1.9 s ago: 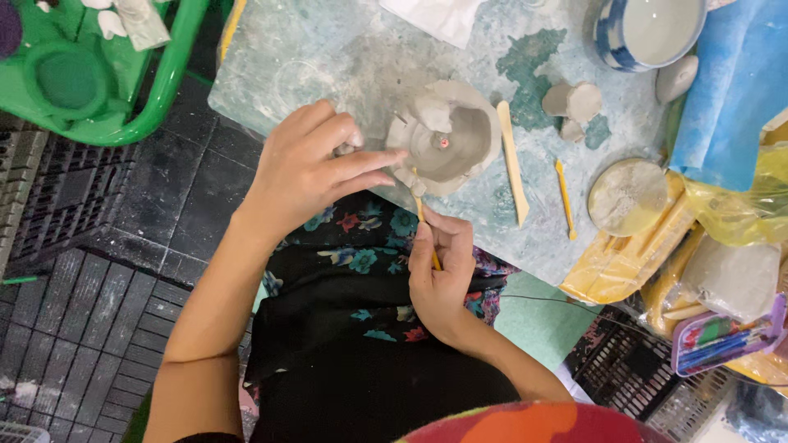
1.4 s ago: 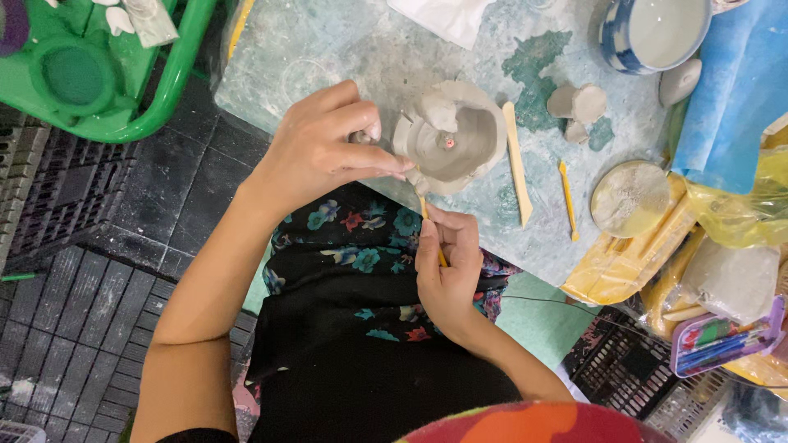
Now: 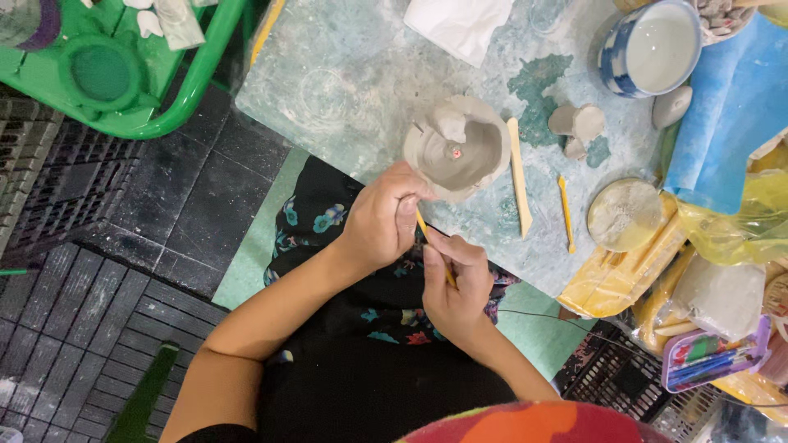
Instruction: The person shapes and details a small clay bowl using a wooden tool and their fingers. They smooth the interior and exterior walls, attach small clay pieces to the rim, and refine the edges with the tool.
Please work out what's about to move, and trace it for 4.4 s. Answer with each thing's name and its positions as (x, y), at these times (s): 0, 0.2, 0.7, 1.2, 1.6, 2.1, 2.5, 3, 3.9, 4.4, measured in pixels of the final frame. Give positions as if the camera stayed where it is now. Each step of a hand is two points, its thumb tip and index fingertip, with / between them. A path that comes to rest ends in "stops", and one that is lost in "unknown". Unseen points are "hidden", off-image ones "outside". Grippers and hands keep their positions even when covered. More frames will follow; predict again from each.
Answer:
yellow plastic sculpting tool: (431, 244) (438, 240) (471, 189) (461, 182) (465, 179) (464, 173) (458, 167) (458, 163) (434, 221) (453, 174)
lump of grey clay scraps: hidden hidden (355, 154) (391, 191) (393, 190) (394, 189) (395, 188) (394, 188) hidden hidden
left hand: (417, 194)/(421, 188) (376, 147)/(391, 139) (377, 185)/(383, 107) (419, 228)/(397, 154) (420, 227)/(401, 154) (421, 225)/(400, 153) (421, 224)/(407, 163) (423, 222)/(406, 158) (405, 192)/(398, 199) (398, 156)/(401, 111)
right hand: (430, 248)/(439, 239) (440, 249)/(448, 241) (477, 195)/(478, 186) (466, 187)/(467, 178) (471, 184)/(471, 174) (465, 177)/(464, 168) (461, 172)/(458, 164) (460, 170)/(461, 161) (445, 220)/(440, 221) (462, 184)/(463, 172)

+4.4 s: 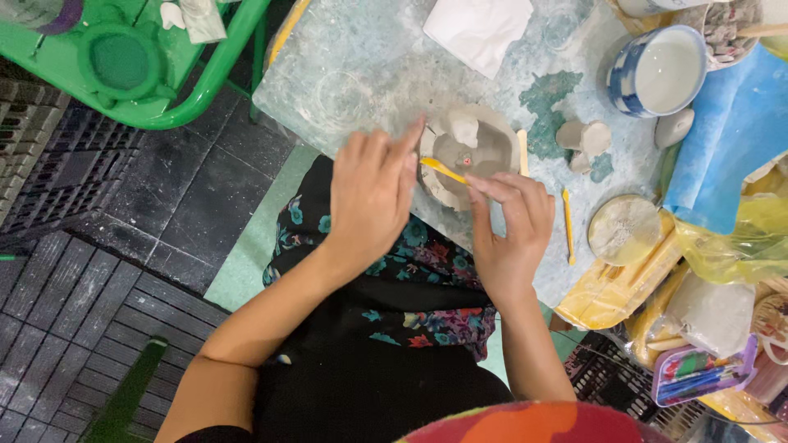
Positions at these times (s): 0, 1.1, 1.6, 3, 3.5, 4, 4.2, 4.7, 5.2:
yellow plastic sculpting tool: (465, 181) (469, 160) (468, 167) (433, 238) (562, 216) (573, 218) (605, 252) (609, 258) (615, 266)
lump of grey clay scraps: hidden hidden hidden hidden hidden hidden (542, 210) (533, 211) (541, 239)
small grey clay piece: (580, 162) (580, 162) (580, 162) (580, 162) (580, 162) (580, 162) (580, 162) (593, 209) hidden
left hand: (412, 161)/(419, 116) (418, 172)/(420, 120) (419, 171)/(421, 122) (416, 197)/(402, 210) (381, 86)/(394, 88) (448, 42)/(432, 85) (551, 213)/(554, 228) (532, 210)/(556, 188) (549, 243)/(564, 224)
right hand: (472, 192)/(475, 180) (472, 166)/(474, 158) (468, 175)/(472, 161) (435, 241)/(442, 238) (567, 222)/(568, 219) (574, 233)/(574, 225) (631, 253)/(600, 255) (588, 210)/(615, 206) (538, 252)/(593, 303)

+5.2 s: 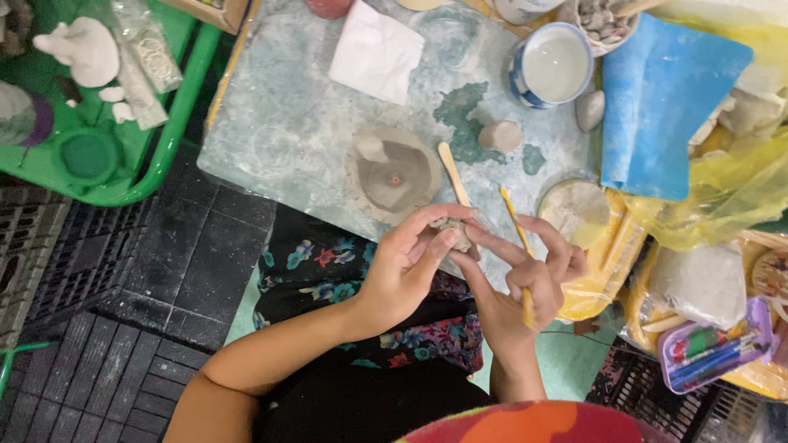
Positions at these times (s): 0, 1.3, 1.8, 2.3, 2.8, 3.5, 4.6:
yellow plastic sculpting tool: (522, 241) (442, 152) (470, 181) (459, 221) (455, 208) (459, 194) (452, 189)
lump of grey clay scraps: (452, 231) (319, 100) (319, 100) hidden hidden hidden hidden
left hand: (451, 233)/(469, 213) (375, 160)/(371, 115) (377, 178)/(394, 91) (413, 67)/(441, 136) (433, 89)/(453, 160) (427, 91)/(448, 161) (429, 94)/(449, 158)
right hand: (457, 244)/(507, 280) (436, 157)/(445, 148) (480, 194)/(478, 171) (459, 227)/(465, 221) (457, 212)/(458, 205) (464, 197)/(468, 194) (457, 194)/(458, 185)

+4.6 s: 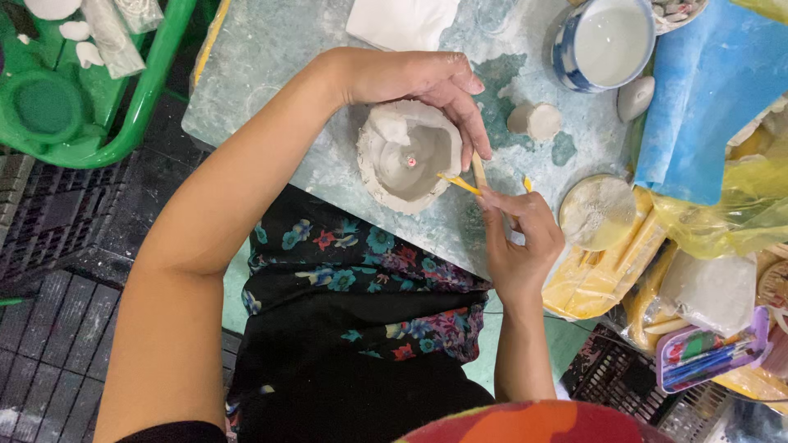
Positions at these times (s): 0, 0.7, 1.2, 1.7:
yellow plastic sculpting tool: (480, 193) (484, 185) (490, 189) (493, 181)
left hand: (478, 90)/(485, 162) (478, 94)/(482, 162) (472, 87)/(494, 132) (474, 86)/(484, 144)
right hand: (485, 199)/(489, 191) (484, 190)/(491, 186) (487, 192)/(493, 183) (484, 182)/(489, 175)

